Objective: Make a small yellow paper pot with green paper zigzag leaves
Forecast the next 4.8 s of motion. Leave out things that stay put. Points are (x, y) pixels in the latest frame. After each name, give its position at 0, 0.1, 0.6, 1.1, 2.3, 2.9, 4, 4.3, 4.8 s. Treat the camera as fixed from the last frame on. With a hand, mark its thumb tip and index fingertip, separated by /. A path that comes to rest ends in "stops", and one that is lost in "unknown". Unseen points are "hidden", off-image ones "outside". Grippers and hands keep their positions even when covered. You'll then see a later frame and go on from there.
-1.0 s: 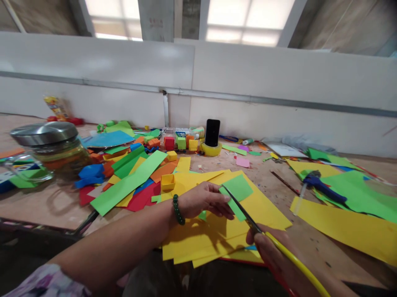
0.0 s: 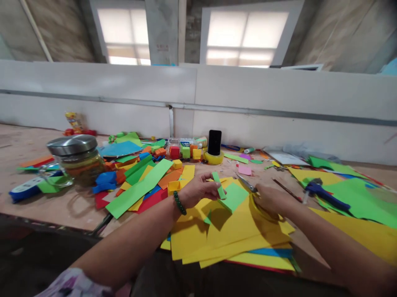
scissors with red and yellow handles: (256, 193) (259, 196) (264, 197) stops
narrow green paper strip: (219, 186) (220, 185) (230, 200) (223, 201) (223, 190) (224, 189) (227, 202) (228, 200) (227, 203)
left hand: (225, 184)/(218, 185) (224, 183)/(217, 182) (235, 195)/(227, 195) (233, 190)/(230, 200) (226, 182)/(221, 190) (231, 189)/(224, 196) (237, 197)/(236, 207) stops
right hand: (253, 195)/(258, 198) (252, 193)/(258, 196) (234, 182)/(232, 189) (236, 191)/(233, 193) (230, 197)/(230, 207) (233, 204)/(223, 204) (230, 192)/(233, 198) (231, 189)/(235, 198) (229, 193)/(233, 202)

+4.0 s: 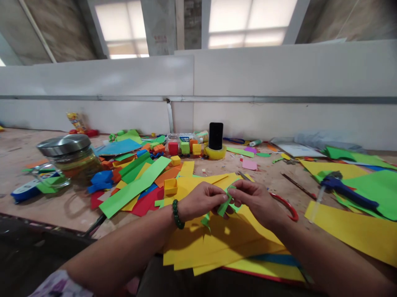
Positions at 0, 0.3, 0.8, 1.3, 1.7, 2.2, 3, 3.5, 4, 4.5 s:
narrow green paper strip: (225, 203) (226, 200) (225, 204) (225, 204) (221, 190) (223, 188) (229, 204) (228, 207) (228, 209) (225, 193)
left hand: (236, 197)/(235, 208) (237, 198)/(232, 209) (236, 197)/(233, 209) (238, 198)/(234, 209) (231, 186)/(227, 190) (231, 190)/(224, 195) (234, 200)/(230, 209) (236, 203)/(230, 211) (234, 203)/(229, 212) (232, 191)/(224, 200)
right hand: (228, 191)/(233, 197) (229, 187)/(235, 197) (227, 193)/(232, 203) (230, 191)/(231, 196) (237, 201)/(227, 198) (232, 203)/(225, 204) (229, 192)/(233, 200) (231, 191)/(234, 201) (228, 194)/(231, 201) (234, 204)/(225, 205)

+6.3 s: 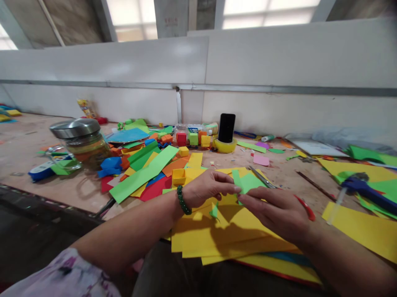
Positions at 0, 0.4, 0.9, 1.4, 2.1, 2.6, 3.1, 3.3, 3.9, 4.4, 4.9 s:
narrow green paper strip: (238, 184) (237, 184) (233, 191) (232, 191) (232, 191) (232, 188) stops
left hand: (246, 191)/(235, 194) (248, 196)/(233, 197) (244, 205)/(234, 204) (241, 205)/(235, 204) (238, 203)/(231, 205) (236, 199)/(230, 202) (240, 199)/(230, 201) (243, 200)/(230, 200) (236, 198)/(231, 203) (235, 198)/(231, 202) (237, 194)/(232, 199)
right hand: (247, 202)/(239, 200) (248, 205)/(239, 203) (250, 214)/(238, 213) (247, 211)/(245, 218) (243, 207)/(236, 209) (241, 201)/(237, 204) (241, 202)/(240, 205) (242, 205)/(238, 204) (240, 202)/(238, 204) (239, 198)/(240, 204) (240, 195)/(240, 203)

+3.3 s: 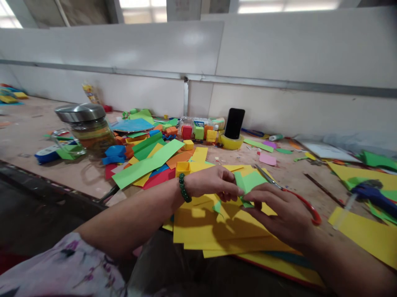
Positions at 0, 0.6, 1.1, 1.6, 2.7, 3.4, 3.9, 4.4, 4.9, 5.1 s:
narrow green paper strip: (241, 186) (241, 185) (242, 185) (241, 183) (242, 182) (242, 183) (241, 181) (243, 183) (252, 179) (251, 180)
left hand: (251, 198)/(236, 197) (243, 195)/(237, 199) (242, 195)/(237, 199) (243, 191)/(238, 196) (247, 196)/(240, 197) (245, 198)/(234, 197) (244, 194)/(236, 195) (241, 193)/(234, 192) (252, 193)/(246, 199) (249, 194)/(246, 200)
right hand: (248, 203)/(244, 201) (246, 199)/(243, 202) (246, 195)/(246, 201) (247, 192)/(246, 200) (246, 188)/(247, 193) (245, 190)/(251, 201) (244, 187)/(249, 199) (246, 184)/(250, 198) (250, 185)/(251, 194) (247, 186)/(248, 195)

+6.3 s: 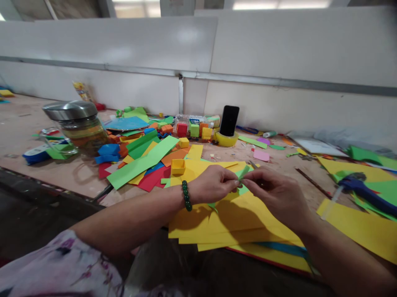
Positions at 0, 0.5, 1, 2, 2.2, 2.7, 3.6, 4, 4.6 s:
narrow green paper strip: (243, 174) (243, 175) (242, 177) (243, 176) (242, 173) (243, 168) (251, 171) (254, 172) (257, 170)
left hand: (239, 184)/(234, 194) (237, 185)/(230, 194) (239, 185)/(240, 194) (237, 185)/(237, 194) (238, 183)/(238, 193) (245, 178)/(242, 188) (245, 181)/(240, 188) (244, 181)/(240, 189) (241, 176)/(246, 176)
right hand: (244, 180)/(243, 182) (246, 182)/(244, 185) (244, 187)/(239, 186) (244, 189)/(239, 185) (243, 189)/(239, 183) (248, 190)/(241, 182) (246, 178)/(245, 182) (246, 180)/(244, 180) (252, 175)/(251, 175)

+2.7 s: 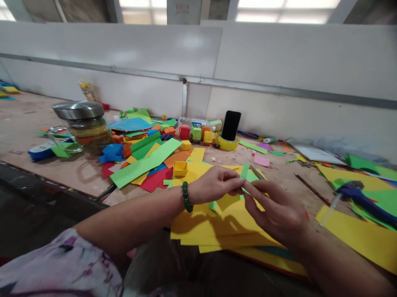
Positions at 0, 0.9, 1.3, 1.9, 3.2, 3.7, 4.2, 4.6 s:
narrow green paper strip: (244, 173) (253, 176) (255, 177) (258, 175) (252, 180) (242, 180) stops
left hand: (246, 183)/(244, 192) (246, 186)/(241, 193) (245, 186)/(242, 193) (243, 181)/(248, 181) (251, 177)/(249, 188) (247, 180)/(243, 187) stops
right hand: (249, 195)/(243, 186) (247, 183)/(246, 187) (248, 185)/(246, 184) (254, 180)/(252, 180) (260, 188)/(253, 181) (257, 185)/(254, 178) (255, 188)/(250, 184) (247, 183)/(246, 187)

